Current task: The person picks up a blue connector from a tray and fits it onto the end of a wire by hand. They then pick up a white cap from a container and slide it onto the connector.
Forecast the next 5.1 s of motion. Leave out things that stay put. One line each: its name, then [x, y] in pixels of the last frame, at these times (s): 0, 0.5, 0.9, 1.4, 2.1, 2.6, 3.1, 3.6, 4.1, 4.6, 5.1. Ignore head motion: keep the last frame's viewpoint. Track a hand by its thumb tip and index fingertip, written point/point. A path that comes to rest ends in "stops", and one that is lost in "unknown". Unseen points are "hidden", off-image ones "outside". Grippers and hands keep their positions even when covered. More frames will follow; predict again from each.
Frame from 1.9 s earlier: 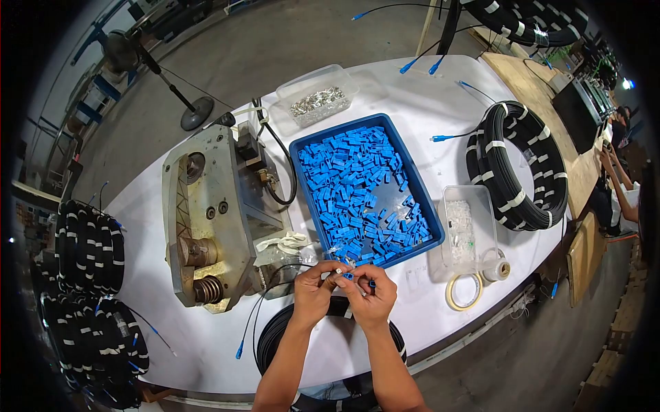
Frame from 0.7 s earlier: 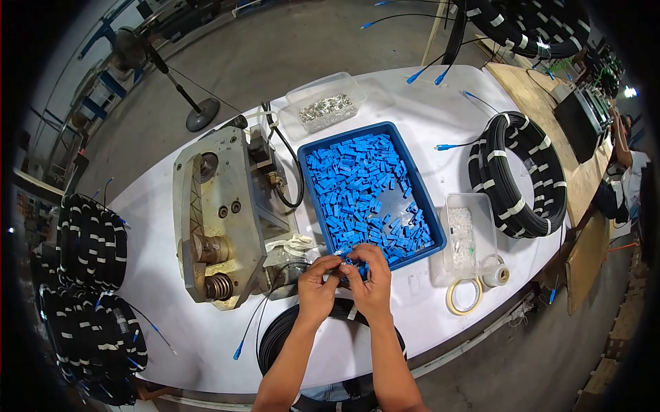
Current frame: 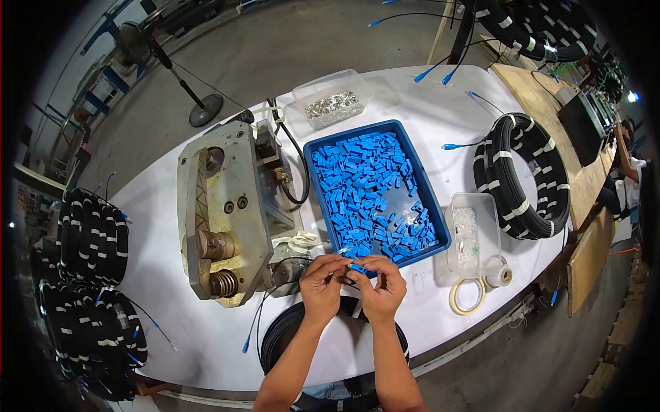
blue connector: [358, 268] [356, 263] [359, 256] [355, 257] [355, 258] [362, 262] [350, 280] stops
coiled black wire: [278, 325] [281, 324] [282, 323] [284, 323] [283, 323] [282, 331] [274, 344] stops
left hand: [342, 268]/[348, 260] [347, 269]/[343, 267] [348, 269]/[346, 267] [346, 268]/[342, 269] [343, 269]/[340, 270] [346, 277]/[336, 255] [331, 295]/[329, 289] [334, 298]/[333, 293] [334, 296]/[334, 290] stops
right hand: [349, 274]/[365, 268] [353, 265]/[362, 254] [360, 260]/[362, 248] [355, 262]/[355, 254] [353, 265]/[351, 259] [369, 262]/[360, 258] [354, 283]/[346, 273] stops

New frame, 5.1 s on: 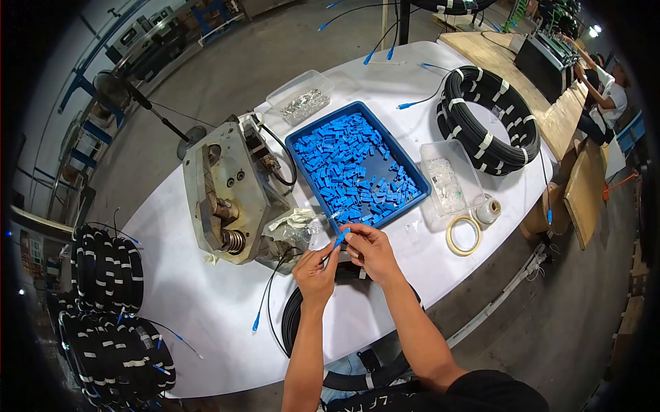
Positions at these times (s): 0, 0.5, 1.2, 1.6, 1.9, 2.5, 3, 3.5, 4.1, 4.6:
blue connector: [343, 234] [343, 234] [353, 235] [385, 229] [397, 222] [440, 203] [433, 204] stops
coiled black wire: [291, 310] [291, 308] [295, 305] [323, 292] [337, 280] [378, 253] [380, 241] [381, 239] [382, 240] [377, 244]
left hand: [336, 250]/[333, 242] [335, 249]/[331, 241] [345, 251]/[342, 242] [376, 248]/[376, 242] [386, 239]/[387, 233] [429, 211]/[430, 195] [432, 206]/[430, 202] stops
right hand: [348, 235]/[341, 230] [346, 236]/[339, 231] [356, 238]/[351, 228] [392, 231]/[389, 218] [406, 223]/[405, 208] [442, 204]/[443, 191] [472, 182]/[469, 175] [447, 203]/[441, 195] [447, 203]/[444, 203] [449, 188]/[447, 184]

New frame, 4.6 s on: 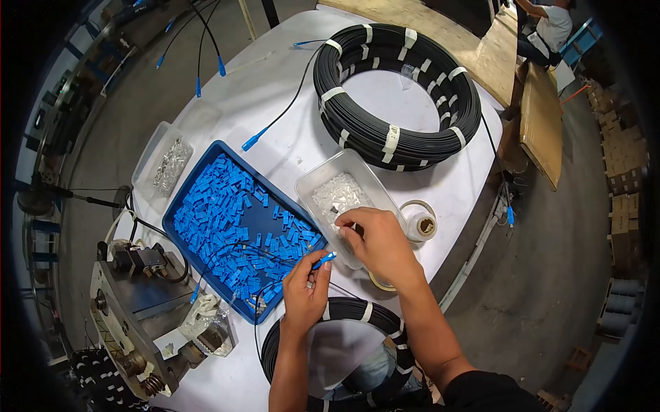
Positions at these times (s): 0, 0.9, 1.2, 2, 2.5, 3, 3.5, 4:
blue connector: [329, 256] [310, 262] [311, 261] [308, 259] [303, 257] [305, 258] [303, 261] [300, 280]
coiled black wire: [271, 343] [264, 347] [263, 347] [264, 347] [262, 348] [263, 348] [263, 349] [260, 366]
small white cap: [338, 227] [311, 254] [306, 253] [307, 253] [304, 250] [306, 251] [304, 253] [306, 275]
left hand: [326, 264]/[326, 256] [307, 270]/[307, 258] [307, 270]/[306, 258] [307, 269]/[307, 258] [303, 269]/[302, 259] [305, 269]/[305, 261] [306, 270]/[305, 262] [297, 288]/[294, 278]
right hand: [346, 234]/[343, 227] [321, 260]/[316, 249] [319, 259]/[315, 249] [313, 260]/[310, 243] [305, 262]/[306, 242] [308, 261]/[308, 245] [309, 263]/[307, 248] [311, 302]/[310, 269]

